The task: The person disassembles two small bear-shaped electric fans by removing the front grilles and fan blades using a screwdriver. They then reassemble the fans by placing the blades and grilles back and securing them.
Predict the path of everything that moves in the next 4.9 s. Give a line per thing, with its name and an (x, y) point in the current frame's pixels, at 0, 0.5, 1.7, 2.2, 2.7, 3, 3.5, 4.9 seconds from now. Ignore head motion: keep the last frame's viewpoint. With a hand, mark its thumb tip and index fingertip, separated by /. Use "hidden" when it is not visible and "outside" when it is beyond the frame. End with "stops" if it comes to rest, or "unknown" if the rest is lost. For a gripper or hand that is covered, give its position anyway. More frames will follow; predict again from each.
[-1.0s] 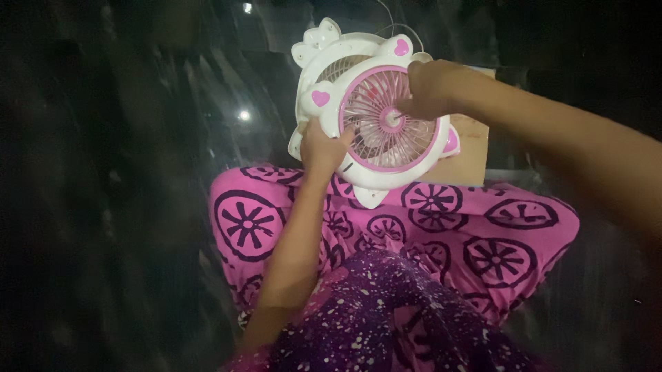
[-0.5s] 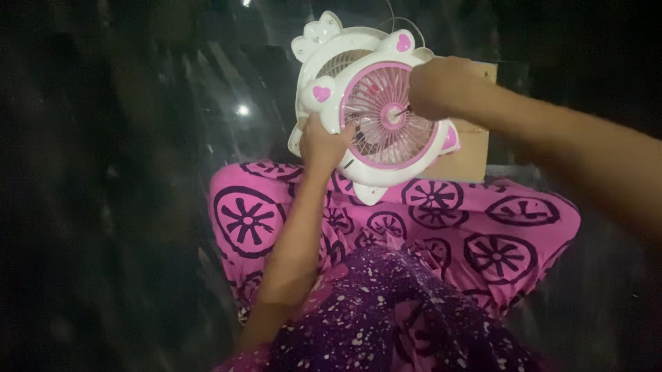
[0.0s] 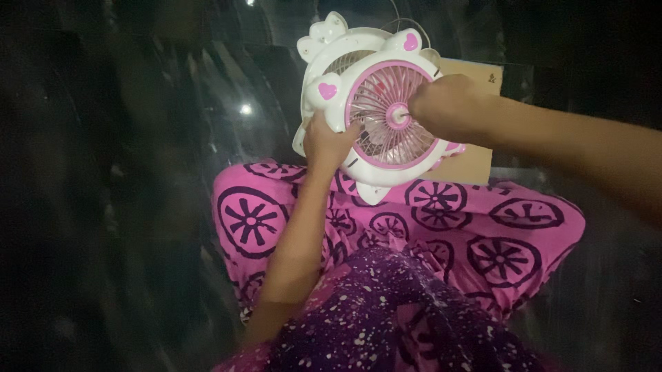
white and pink bear-shaped fan front grille: (394, 114) (394, 115) (395, 113) (394, 113) (396, 112) (393, 115) (396, 118) (486, 70)
orange-handled screwdriver: (412, 114) (413, 114) (417, 107) (420, 103) (414, 112) (413, 112) (434, 110) (492, 179)
left hand: (359, 126)/(330, 107) (358, 126)/(330, 113) (359, 127)/(331, 107) (359, 125)/(332, 108) (361, 125)/(331, 110) (359, 127)/(331, 112) (363, 131)/(334, 112) outside/(395, 13)
right hand: (431, 113)/(430, 109) (431, 115)/(428, 109) (420, 97)/(441, 85) (423, 107)/(434, 115) (430, 112)/(438, 109) (424, 109)/(435, 106) (441, 118)/(450, 120) (604, 74)/(561, 72)

